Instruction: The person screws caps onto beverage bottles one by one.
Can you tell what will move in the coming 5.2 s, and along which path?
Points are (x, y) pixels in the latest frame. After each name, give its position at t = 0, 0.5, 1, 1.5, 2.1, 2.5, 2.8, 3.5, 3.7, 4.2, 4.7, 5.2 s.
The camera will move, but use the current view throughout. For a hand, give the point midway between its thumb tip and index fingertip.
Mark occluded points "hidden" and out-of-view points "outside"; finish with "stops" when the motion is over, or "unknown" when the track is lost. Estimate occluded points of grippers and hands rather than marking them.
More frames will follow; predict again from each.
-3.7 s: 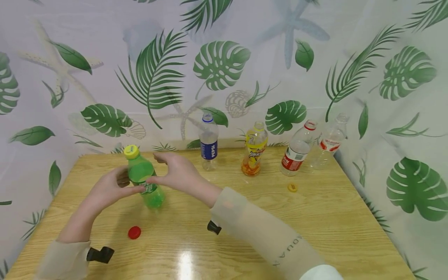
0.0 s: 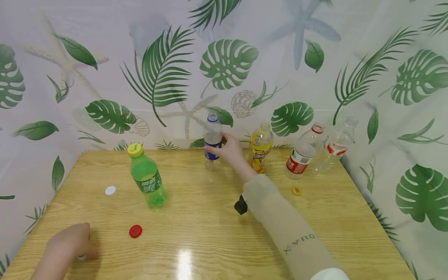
clear bottle with blue label: (213, 143) (213, 143) (213, 143) (214, 142) (214, 142) (214, 142) (214, 142) (211, 138) (209, 137) (206, 139) (205, 152) (211, 173)

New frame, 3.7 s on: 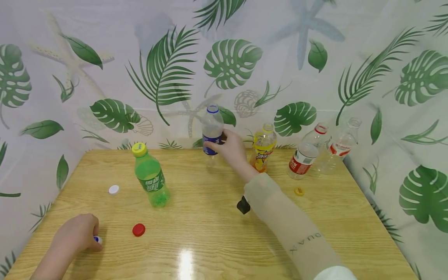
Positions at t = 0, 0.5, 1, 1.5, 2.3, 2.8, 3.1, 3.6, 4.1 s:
clear bottle with blue label: (212, 136) (210, 138) (210, 151) (215, 172) (224, 192) (224, 200) stops
right hand: (218, 138) (215, 141) (215, 154) (220, 173) (227, 189) (228, 196) (229, 196) (228, 194) (223, 189)

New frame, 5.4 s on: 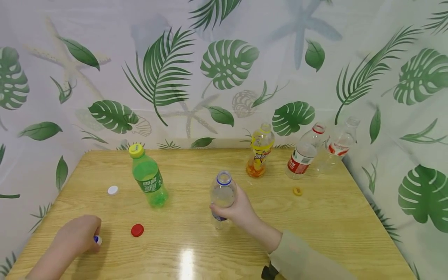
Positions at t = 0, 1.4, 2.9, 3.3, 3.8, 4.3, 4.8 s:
blue and white bottle cap: (97, 240) (152, 174) (224, 172) (226, 178) (227, 176) stops
left hand: (115, 234) (163, 179) (224, 172) (228, 177) (228, 176) (236, 178) (234, 177)

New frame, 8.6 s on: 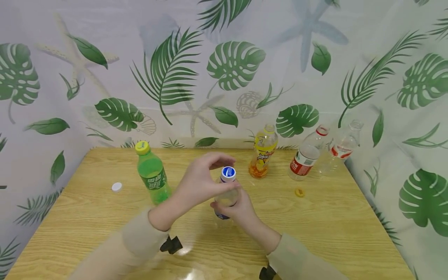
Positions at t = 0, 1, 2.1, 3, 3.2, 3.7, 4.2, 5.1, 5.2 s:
left hand: (243, 172) (242, 172) (240, 173) (243, 173) (240, 175) (240, 176) (241, 178) (236, 186) (235, 189)

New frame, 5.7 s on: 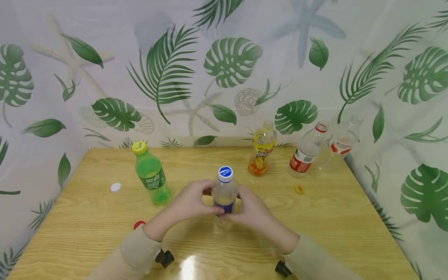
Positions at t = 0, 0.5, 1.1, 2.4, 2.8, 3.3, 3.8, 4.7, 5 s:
clear bottle with blue label: (225, 197) (222, 195) (209, 176) (188, 170) (186, 171) stops
blue and white bottle cap: (225, 173) (222, 170) (207, 153) (185, 146) (181, 146) stops
left hand: (232, 196) (229, 192) (217, 177) (200, 170) (197, 171) (194, 171) (193, 170) (192, 169) (188, 167)
right hand: (229, 198) (230, 198) (218, 182) (203, 175) stops

